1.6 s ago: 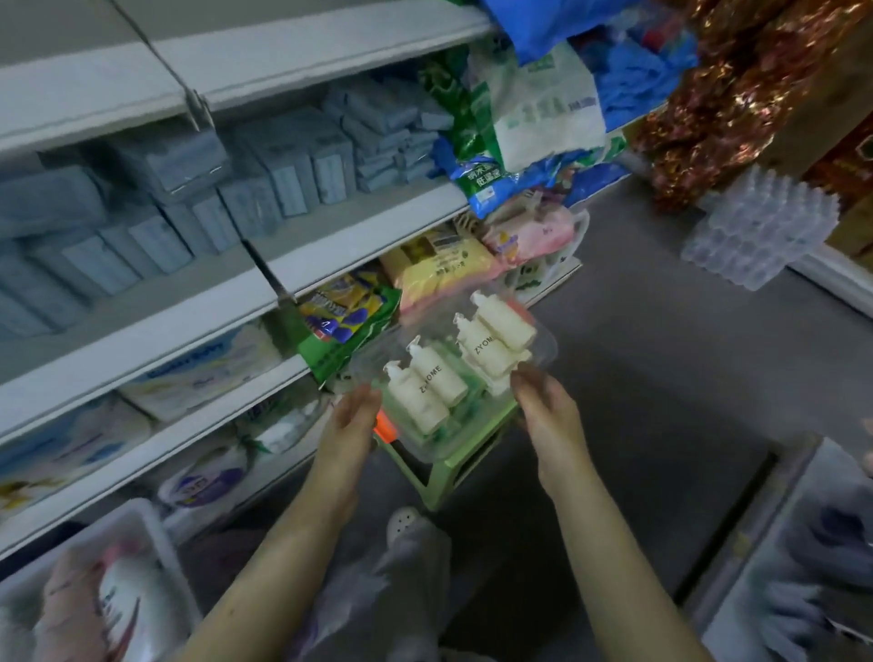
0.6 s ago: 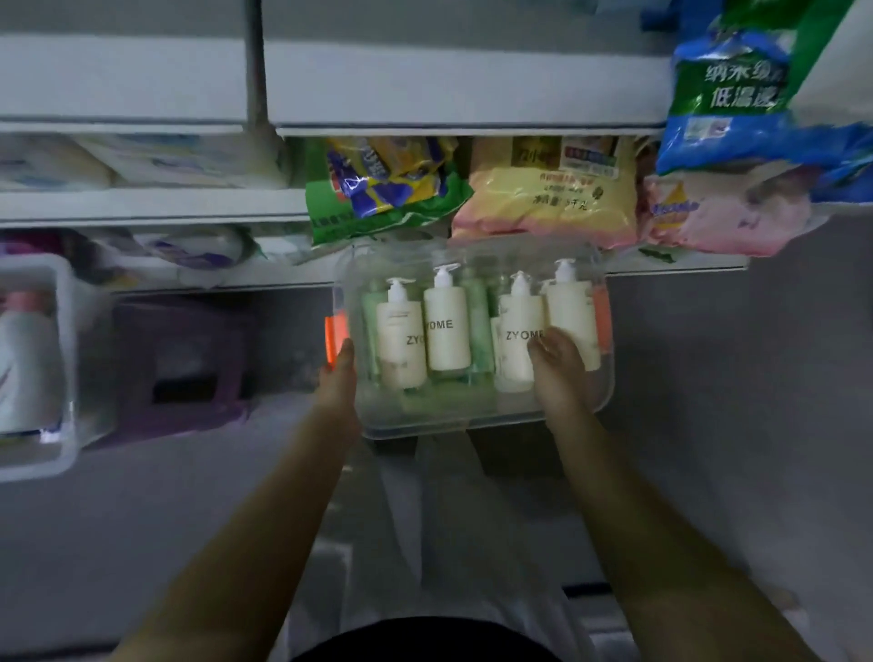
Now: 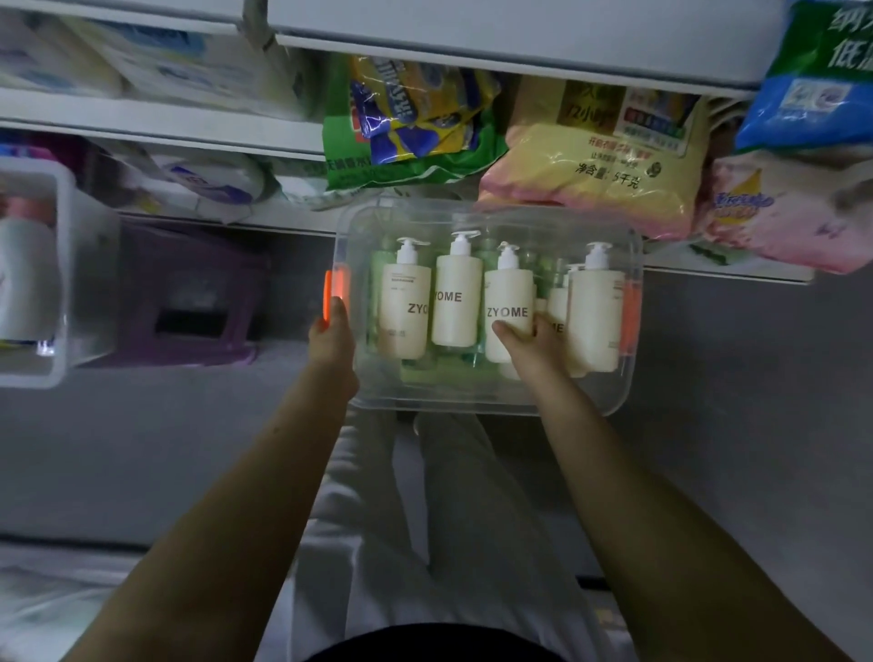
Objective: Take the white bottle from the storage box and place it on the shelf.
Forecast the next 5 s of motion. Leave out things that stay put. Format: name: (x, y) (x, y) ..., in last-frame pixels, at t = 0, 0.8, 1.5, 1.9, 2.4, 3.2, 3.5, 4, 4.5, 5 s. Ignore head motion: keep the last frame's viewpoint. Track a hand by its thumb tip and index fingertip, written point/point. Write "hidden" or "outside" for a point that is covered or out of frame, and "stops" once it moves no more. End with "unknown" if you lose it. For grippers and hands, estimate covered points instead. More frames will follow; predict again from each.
white ZYOME pump bottle: (507, 314) (488, 357) outside outside hidden hidden hidden hidden hidden hidden
left hand: (334, 299)/(330, 318) (472, 323)/(465, 322) outside outside unknown
right hand: (492, 324)/(514, 319) (504, 380)/(494, 359) outside outside unknown

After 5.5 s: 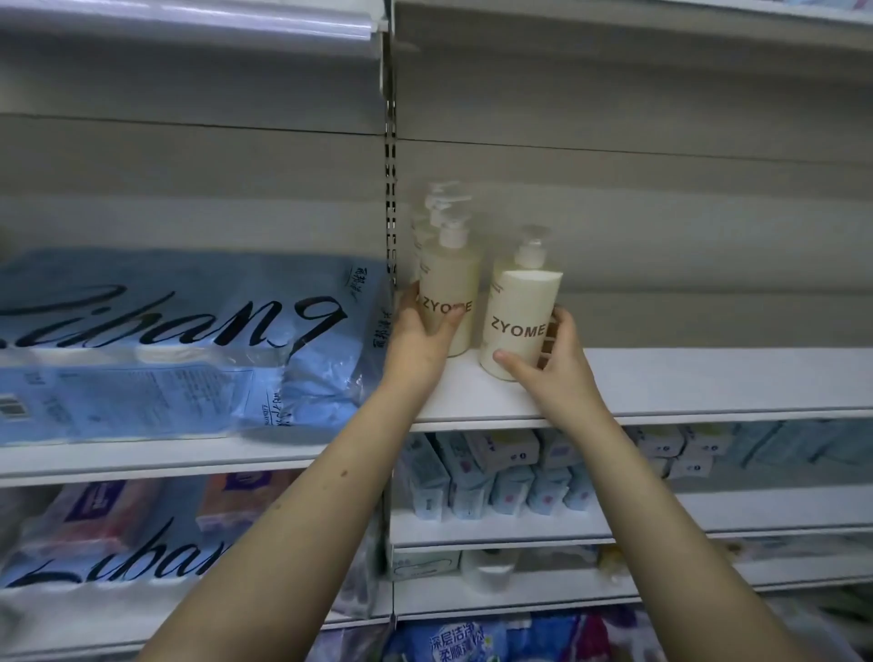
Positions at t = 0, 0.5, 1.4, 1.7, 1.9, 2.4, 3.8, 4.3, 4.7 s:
white ZYOME pump bottle: (518, 319) (524, 315) (509, 263) (501, 256) (499, 252) (501, 252) hidden hidden hidden
right hand: (493, 353)/(540, 301) (509, 348)/(541, 295) (504, 292)/(521, 259) (496, 283)/(513, 250) (494, 279)/(513, 245) (516, 271)/(545, 252) unknown

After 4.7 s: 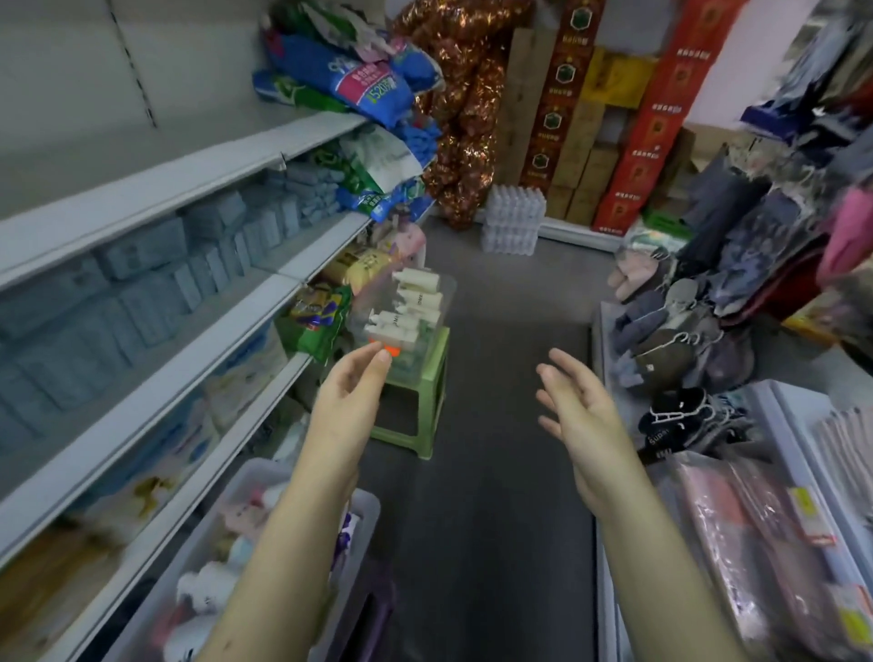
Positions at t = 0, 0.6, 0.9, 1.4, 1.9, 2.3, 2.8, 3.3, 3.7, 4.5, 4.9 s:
white ZYOME pump bottle: (419, 280) (419, 280) (419, 280) (419, 280) (419, 280) (415, 279) (413, 281) (422, 284) (416, 283) (429, 342) (347, 393)
left hand: (383, 353)/(390, 342) (416, 292)/(415, 301) (414, 282)/(409, 291) (377, 251)/(371, 265) (375, 276)/(367, 311) (384, 330)/(378, 353) (377, 342)/(379, 364) (376, 334)/(380, 365) (409, 290)/(408, 299) (459, 342)/(448, 341) (373, 392)/(359, 393)
right hand: (546, 368)/(550, 348) (515, 290)/(514, 288) (501, 261)/(499, 261) (451, 227)/(452, 230) (423, 253)/(424, 253) (421, 276)/(421, 270) (419, 287)/(420, 271) (424, 279)/(426, 286) (427, 270)/(416, 271) (432, 316)/(405, 334) (359, 374)/(328, 414)

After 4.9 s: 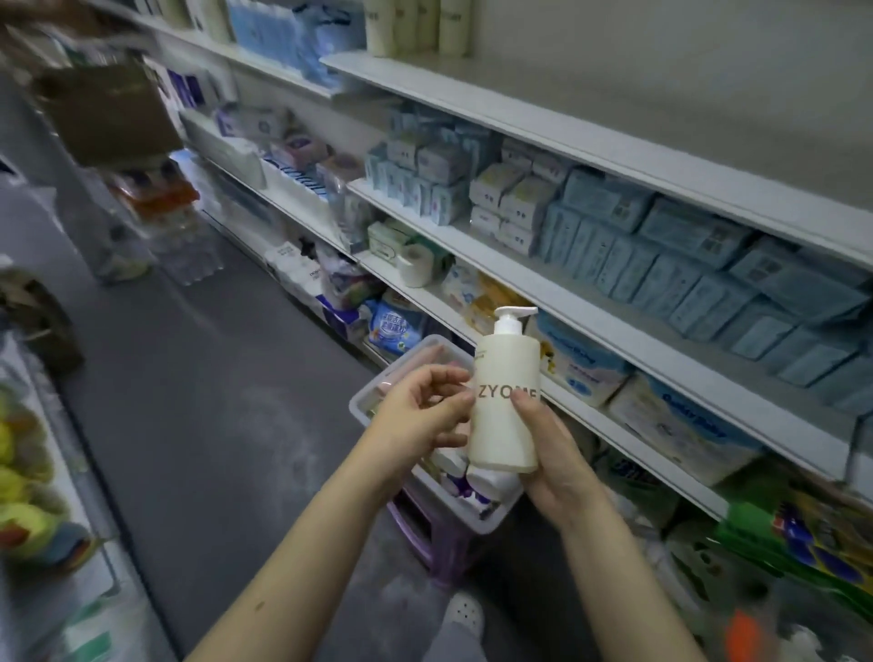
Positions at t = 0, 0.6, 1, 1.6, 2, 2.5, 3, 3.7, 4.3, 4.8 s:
white ZYOME pump bottle: (505, 400) (390, 235) (295, 164) (335, 41) (382, 23) (400, 39) (403, 41) (431, 40) stops
left hand: (473, 398)/(472, 381) (330, 230)/(331, 220) (234, 157)/(241, 142) (283, 26)/(292, 16) (323, 5)/outside (366, 12)/(369, 14) (369, 17)/(376, 15) (370, 21)/(376, 19) stops
right hand: (505, 394)/(490, 386) (373, 209)/(382, 228) (272, 154)/(285, 150) (311, 28)/(329, 23) (349, 9)/(384, 7) (371, 30)/(405, 20) (379, 51)/(398, 21) (402, 47)/(431, 28) (401, 48)/(429, 28) (394, 39)/(429, 31)

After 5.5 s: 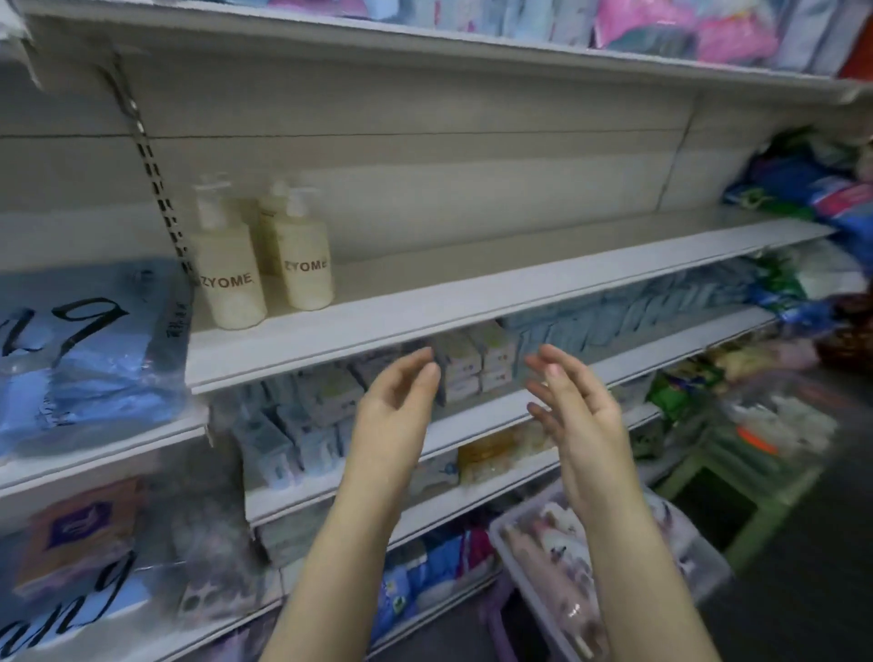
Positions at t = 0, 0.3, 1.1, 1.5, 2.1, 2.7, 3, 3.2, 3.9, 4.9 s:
left hand: (433, 363)/(439, 345) (837, 462)/(846, 442) outside outside outside outside/(862, 370) (815, 363)/(816, 370) (796, 368)/(782, 380) (775, 396)/(784, 404) (755, 409)/(752, 442)
right hand: (549, 368)/(538, 350) outside outside outside outside outside outside (864, 377)/(854, 381) (814, 382)/(806, 393) (771, 420)/(766, 423)

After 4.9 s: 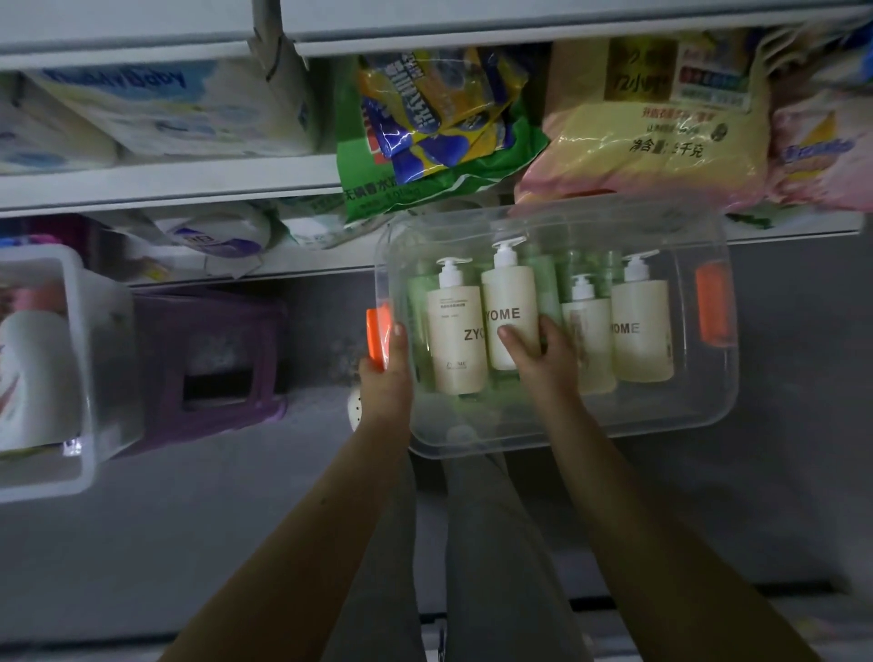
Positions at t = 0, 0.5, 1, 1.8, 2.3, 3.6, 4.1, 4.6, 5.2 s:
white ZYOME pump bottle: (510, 315) (510, 325) (531, 347) hidden hidden hidden hidden hidden hidden
left hand: (404, 311)/(394, 349) (399, 326)/(390, 348) (378, 331)/(386, 324) unknown
right hand: (496, 328)/(524, 318) (504, 339)/(512, 332) (542, 399)/(524, 375) unknown

